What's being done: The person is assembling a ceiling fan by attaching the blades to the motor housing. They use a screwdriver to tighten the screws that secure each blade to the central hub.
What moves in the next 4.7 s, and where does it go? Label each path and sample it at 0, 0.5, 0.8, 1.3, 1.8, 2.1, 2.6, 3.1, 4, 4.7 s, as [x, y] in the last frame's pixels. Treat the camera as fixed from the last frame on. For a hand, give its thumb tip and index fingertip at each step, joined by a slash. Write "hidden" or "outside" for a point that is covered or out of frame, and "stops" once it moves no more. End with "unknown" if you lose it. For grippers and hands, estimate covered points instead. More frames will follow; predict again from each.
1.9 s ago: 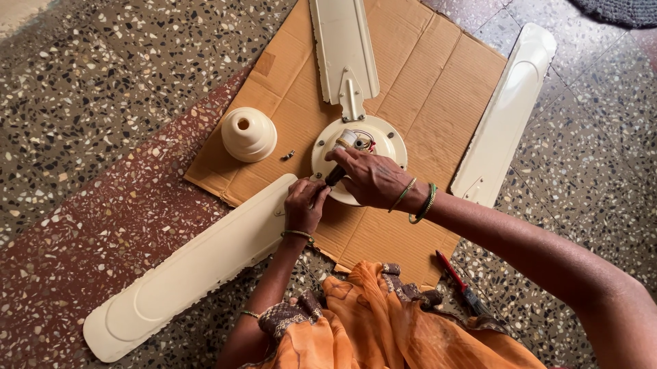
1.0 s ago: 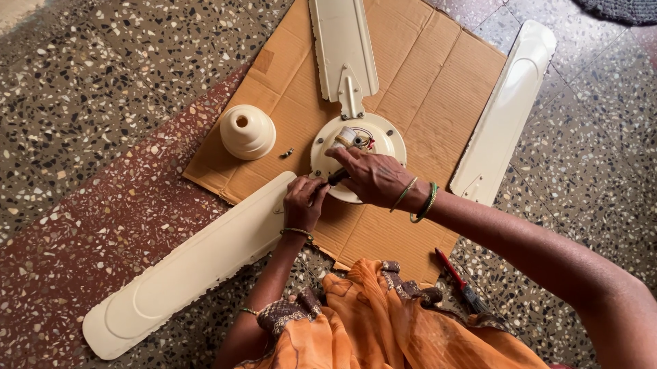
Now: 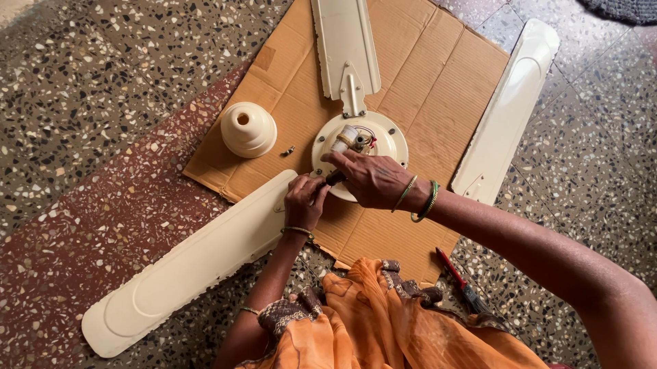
right hand: [334, 183]/[327, 155] [333, 185]/[330, 153] [334, 181]/[334, 152] [337, 180]/[330, 158] [346, 176]/[333, 168] [337, 179]/[340, 158] [336, 185]/[344, 165] [329, 188]/[332, 171] [336, 180]/[325, 167] [326, 181]/[331, 158]

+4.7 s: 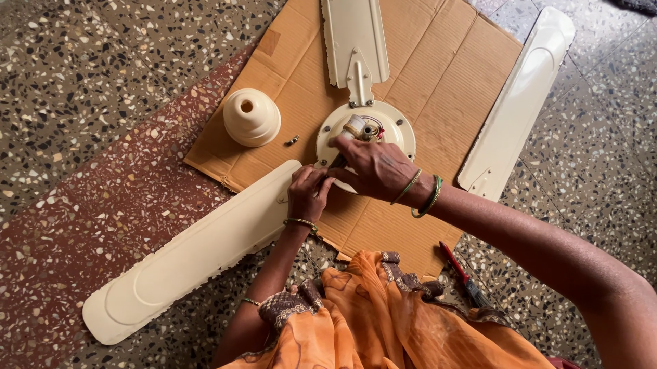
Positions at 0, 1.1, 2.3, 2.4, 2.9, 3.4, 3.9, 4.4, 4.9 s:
right hand: [332, 172]/[338, 148] [334, 173]/[336, 152] [346, 169]/[339, 163] [345, 172]/[339, 158] [338, 172]/[344, 153] [337, 174]/[342, 151] [340, 169]/[338, 158] stops

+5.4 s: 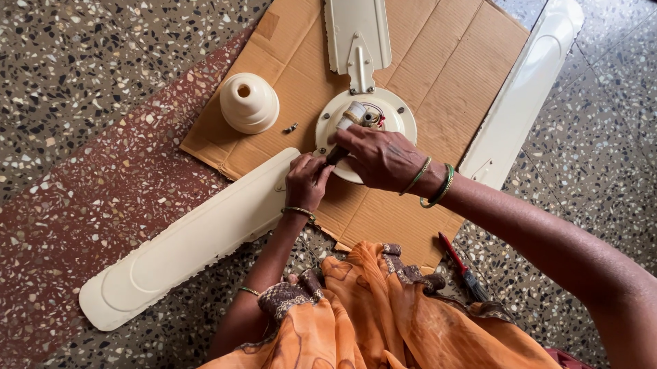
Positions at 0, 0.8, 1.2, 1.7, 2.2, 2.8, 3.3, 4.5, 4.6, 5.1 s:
right hand: [340, 160]/[340, 146] [343, 158]/[337, 150] [341, 160]/[337, 149] [341, 165]/[339, 147] [341, 163]/[346, 136] [344, 161]/[351, 134] [343, 159]/[347, 141] [343, 162]/[355, 144] [345, 164]/[354, 147] [343, 161]/[344, 148]

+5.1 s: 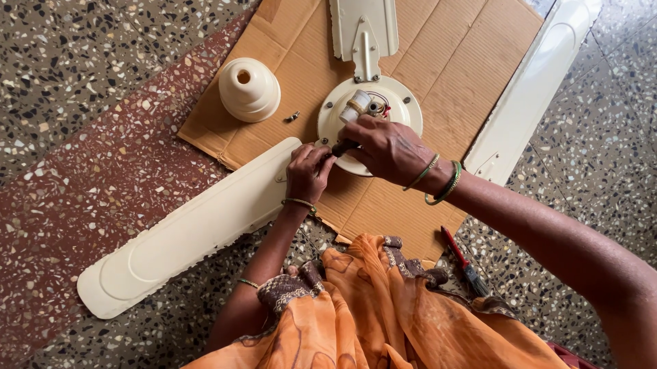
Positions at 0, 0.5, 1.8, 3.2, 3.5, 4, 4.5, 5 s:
black-handled screwdriver: [342, 148] [337, 149] [342, 145] [353, 167] [351, 166] [335, 163] [335, 147] [349, 137]
right hand: [345, 151]/[347, 138] [356, 148]/[337, 142] [343, 148]/[347, 133] [361, 178]/[361, 159] [359, 178]/[361, 159] [346, 170]/[337, 154] [325, 149]/[331, 122] [341, 140]/[357, 119]

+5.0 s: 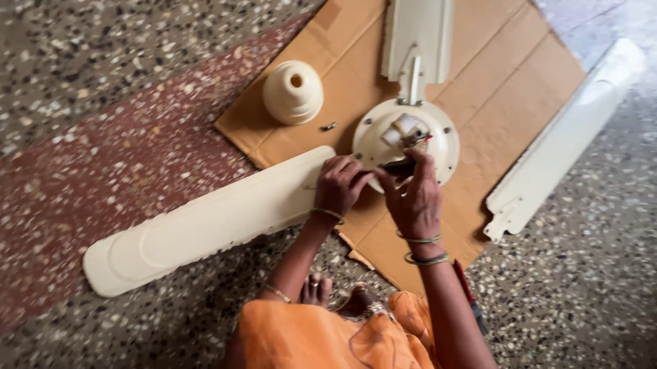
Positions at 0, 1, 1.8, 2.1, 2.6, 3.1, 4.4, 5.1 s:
black-handled screwdriver: [392, 168] [379, 167] [375, 168] [378, 167] [375, 166] [373, 166] [373, 166] [381, 166]
left hand: [370, 174]/[360, 170] [360, 174]/[349, 169] [360, 174]/[350, 168] [361, 175]/[351, 168] [360, 173]/[351, 168] [360, 173]/[349, 166] [359, 174]/[349, 168] [356, 177]/[349, 171]
right hand: [382, 169]/[405, 153] [371, 166]/[395, 151] [374, 168]/[389, 153] [374, 161]/[394, 152] [374, 160]/[391, 146] [371, 165]/[385, 151] [368, 164]/[379, 149] [379, 164]/[396, 151]

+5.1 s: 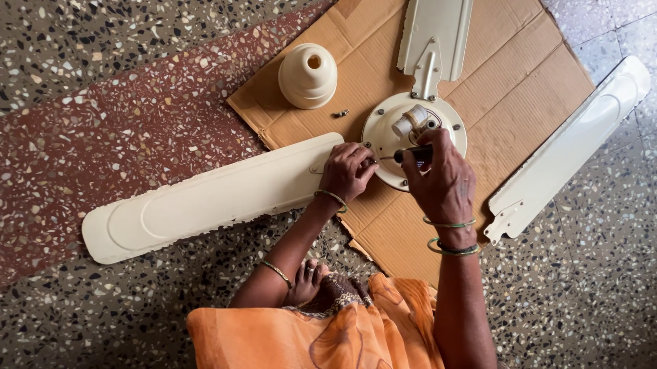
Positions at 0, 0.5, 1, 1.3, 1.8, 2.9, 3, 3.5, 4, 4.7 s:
right hand: [403, 154]/[422, 141] [397, 154]/[416, 142] [395, 156]/[414, 142] [397, 149]/[422, 147] [392, 147]/[413, 133] [397, 159]/[411, 126] [390, 155]/[416, 123] [401, 156]/[418, 123] [408, 154]/[418, 131] [396, 158]/[409, 134]

